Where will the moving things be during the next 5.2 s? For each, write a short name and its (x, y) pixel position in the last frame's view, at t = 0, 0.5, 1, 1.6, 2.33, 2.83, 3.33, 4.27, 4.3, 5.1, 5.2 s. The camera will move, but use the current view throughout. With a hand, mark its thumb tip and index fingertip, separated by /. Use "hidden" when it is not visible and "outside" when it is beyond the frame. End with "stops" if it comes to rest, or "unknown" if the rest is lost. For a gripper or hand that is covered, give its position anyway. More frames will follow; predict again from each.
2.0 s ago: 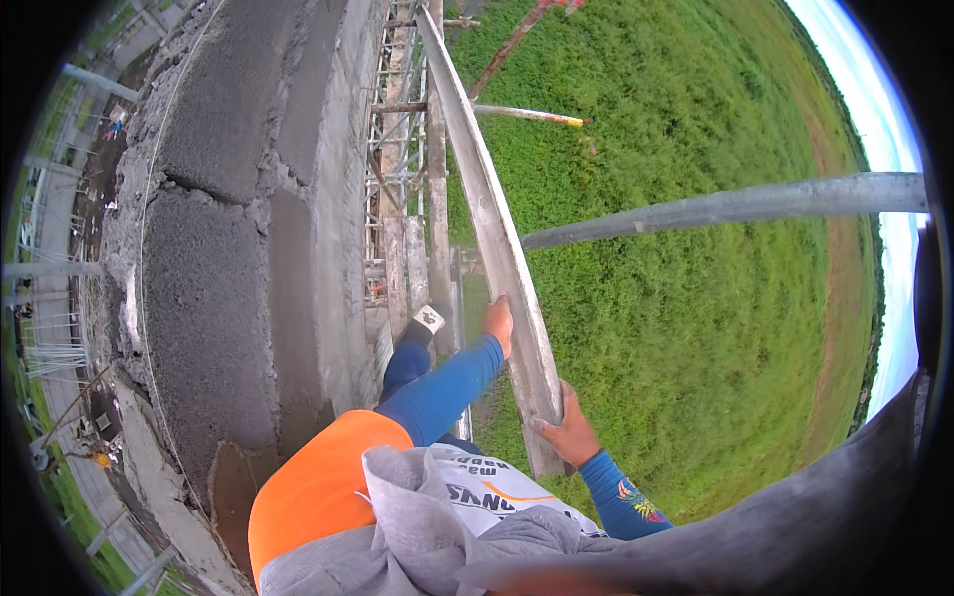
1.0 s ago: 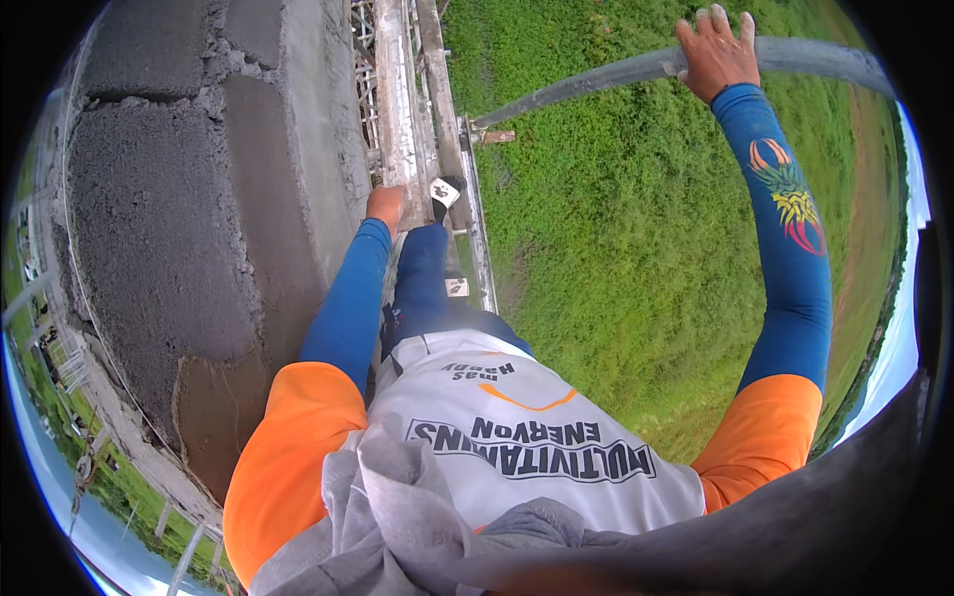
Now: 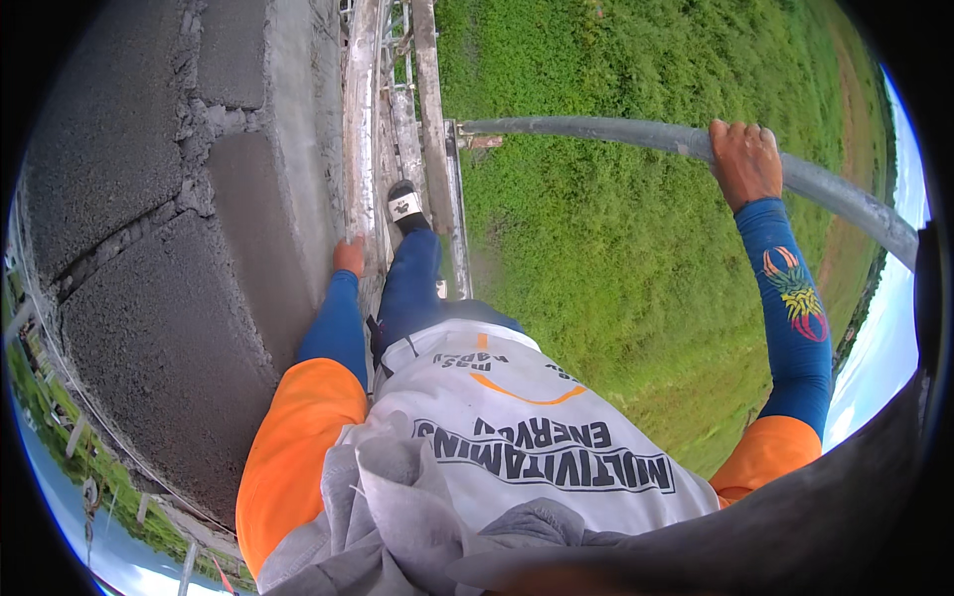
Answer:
long cement-stained metal channel: (361, 104) (359, 102) (365, 61) (367, 27) (395, 35) (392, 34) outside (390, 86) (391, 88) (425, 69) (427, 62)
left hand: (360, 231)/(350, 241) (360, 234)/(352, 242) (368, 230)/(362, 240) (370, 236)/(364, 247) (408, 246)/(401, 259) (413, 243)/(407, 257) (391, 122)/(384, 132) (387, 155)/(385, 153) (389, 156)/(387, 154) (426, 150)/(422, 147) (432, 147)/(427, 145)
right hand: (726, 141)/(727, 138) (724, 142)/(725, 139) (720, 139)/(722, 136) (632, 130)/(644, 104) (406, 107)/(407, 115) (408, 100)/(411, 106) (405, 30)/(428, 23) (543, 139)/(544, 129) (544, 141)/(545, 129) (534, 151)/(544, 137) (531, 154)/(544, 146)

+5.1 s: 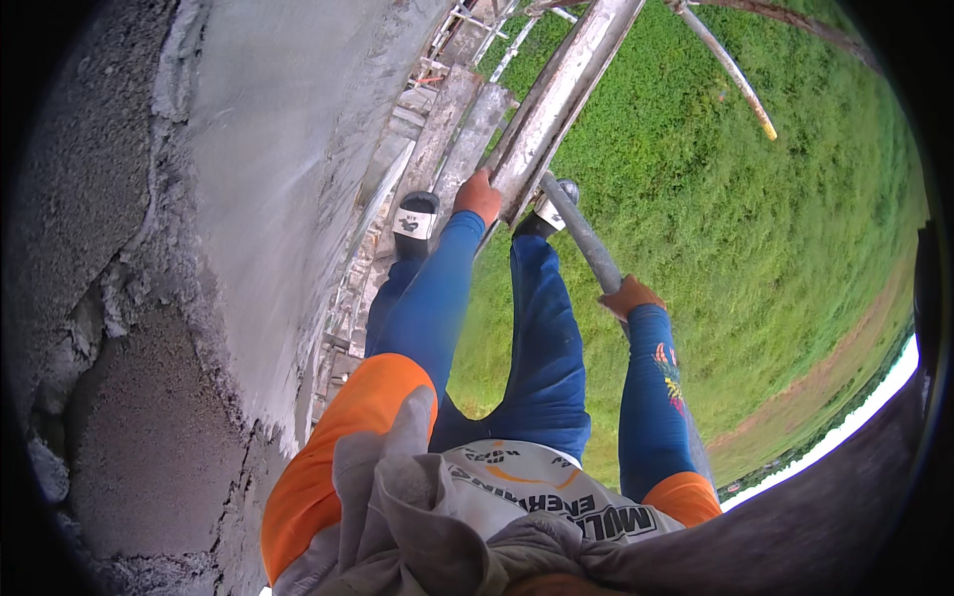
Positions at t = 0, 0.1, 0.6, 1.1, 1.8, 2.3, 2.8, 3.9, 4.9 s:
long cement-stained metal channel: (569, 82) (580, 79) (581, 77) (542, 79) (547, 88) (514, 98) (481, 66) (575, 77) (553, 88)
left hand: (491, 188)/(488, 174) (500, 196)/(495, 181) (498, 199)/(493, 184) (470, 179)/(467, 163) (488, 185)/(483, 172) (453, 183)/(449, 167) (407, 175)/(404, 158) (504, 207)/(495, 194) (490, 103)/(493, 95)
right hand: (604, 303)/(626, 286) (599, 298)/(618, 289) (591, 290)/(614, 284) (595, 288)/(619, 280) (555, 160)/(567, 160) (593, 286)/(603, 249) (594, 293)/(598, 271) (548, 146)/(552, 133) (535, 140)/(541, 125)

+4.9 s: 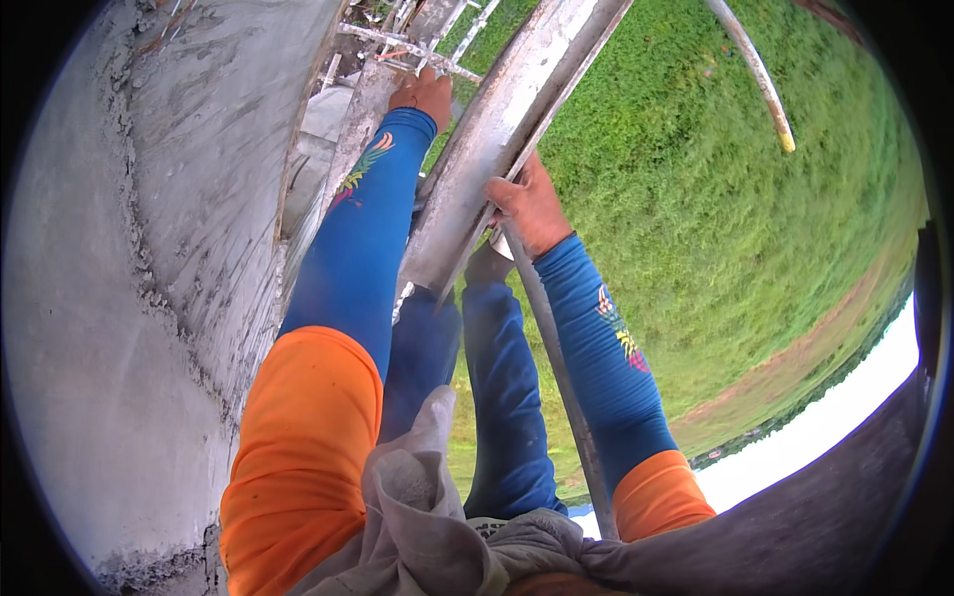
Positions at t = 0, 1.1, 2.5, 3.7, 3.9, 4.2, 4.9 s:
long cement-stained metal channel: (522, 89) (475, 63) (439, 69) (446, 48) (447, 49) (444, 55) (434, 63)
left hand: (433, 103)/(439, 88) (380, 97)/(392, 84) (386, 98)/(397, 85) (399, 104)/(409, 90) (390, 84)/(400, 64) (364, 87)/(378, 67) (350, 87)/(370, 63)
right hand: (486, 183)/(500, 148) (441, 134)/(464, 123) (419, 114)/(449, 104) (419, 122)/(425, 94) (408, 122)/(420, 99) stops

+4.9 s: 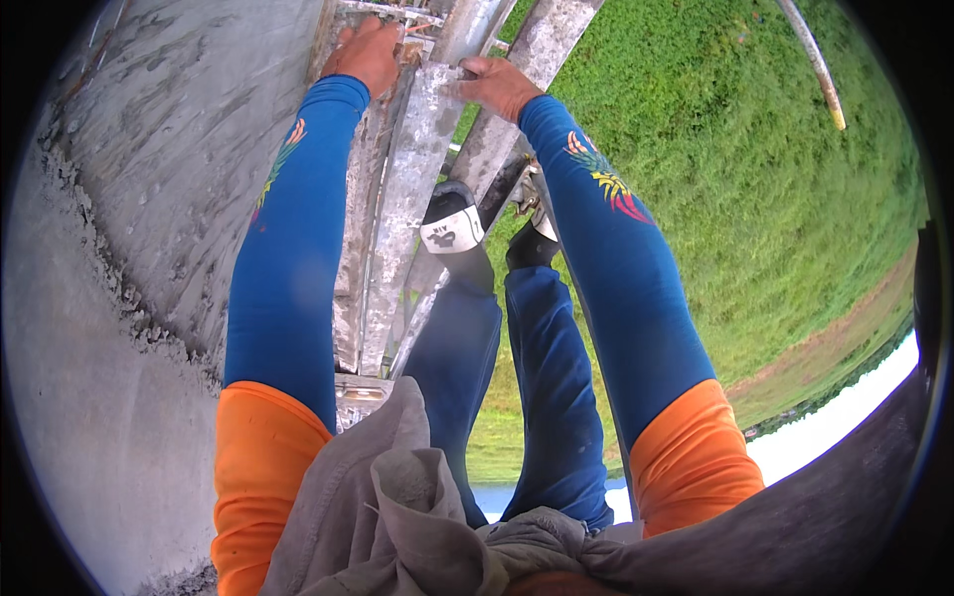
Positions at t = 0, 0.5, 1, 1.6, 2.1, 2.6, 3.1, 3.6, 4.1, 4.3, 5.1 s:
long cement-stained metal channel: (473, 22) (472, 24) (473, 21) (457, 22) (458, 19) (465, 13) (463, 12) (459, 15) (448, 22) stops
left hand: (373, 55)/(395, 26) (410, 76)/(399, 31) (424, 86)/(399, 29) (429, 90)/(403, 29) (431, 85)/(413, 27) (432, 80)/(403, 30) (431, 74)/(428, 37) (438, 71)/(439, 35) (398, 59)/(396, 37) (412, 59)/(396, 24) unknown
right hand: (447, 89)/(456, 72) (448, 86)/(456, 63) (467, 52)/(470, 44) (452, 50)/(458, 51) (445, 52)/(457, 49) (592, 278)/(604, 239) (604, 376)/(613, 333) (599, 374)/(607, 328) (599, 377)/(607, 328) (598, 375)/(608, 326) (621, 475)/(673, 402)

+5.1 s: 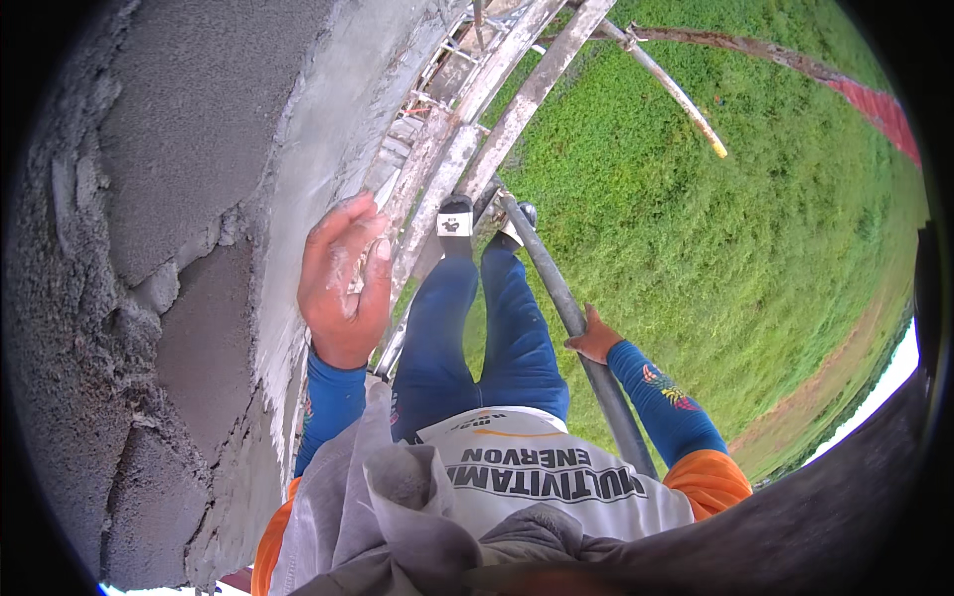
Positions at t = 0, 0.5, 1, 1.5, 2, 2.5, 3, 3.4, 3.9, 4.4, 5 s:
long cement-stained metal channel: (510, 52) (510, 52) (510, 52) (510, 52) (510, 52) (510, 52) (448, 88) (458, 76) (486, 80) (485, 106) (488, 104)
right hand: (564, 343)/(591, 300) (571, 358)/(590, 324) (562, 340)/(575, 329) (560, 344)/(577, 327) (553, 249)/(569, 237) (488, 104)/(507, 104) (490, 99)/(505, 99) (487, 100)/(500, 99) (481, 100)/(495, 98) stops

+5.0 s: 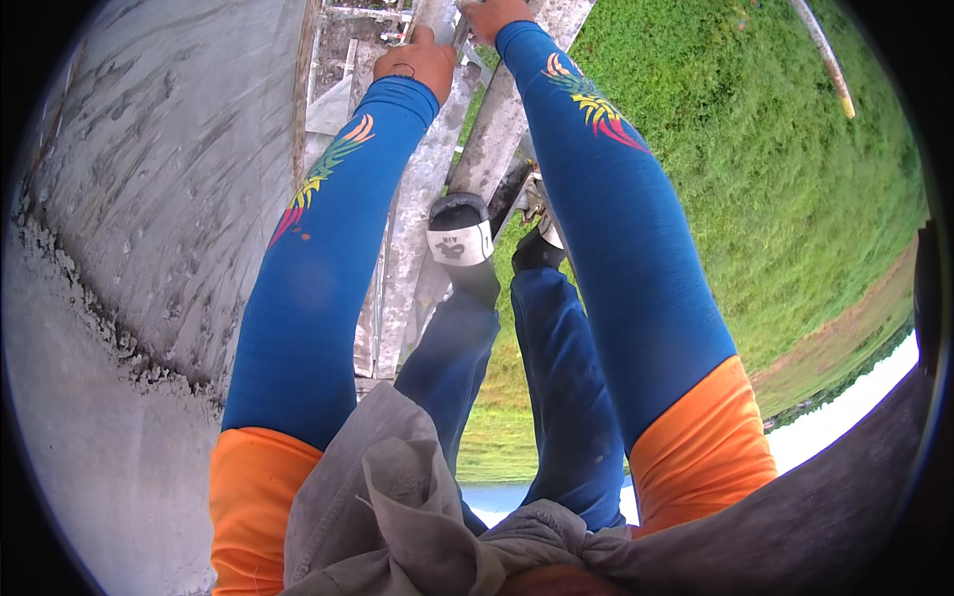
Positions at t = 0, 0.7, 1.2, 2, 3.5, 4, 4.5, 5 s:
long cement-stained metal channel: (438, 18) (439, 31) (449, 41) (451, 12) stops
left hand: (430, 67)/(441, 50) (415, 89)/(429, 51) (414, 77)/(429, 54) (370, 64)/(358, 28) (417, 105)/(351, 93) (376, 308)/(340, 273) outside unknown
right hand: (458, 1)/outside (454, 4)/outside (466, 2)/outside (447, 31)/(496, 13) (641, 323)/(656, 297) (630, 498)/(680, 434) (650, 483)/(676, 431) (647, 459)/(668, 421)

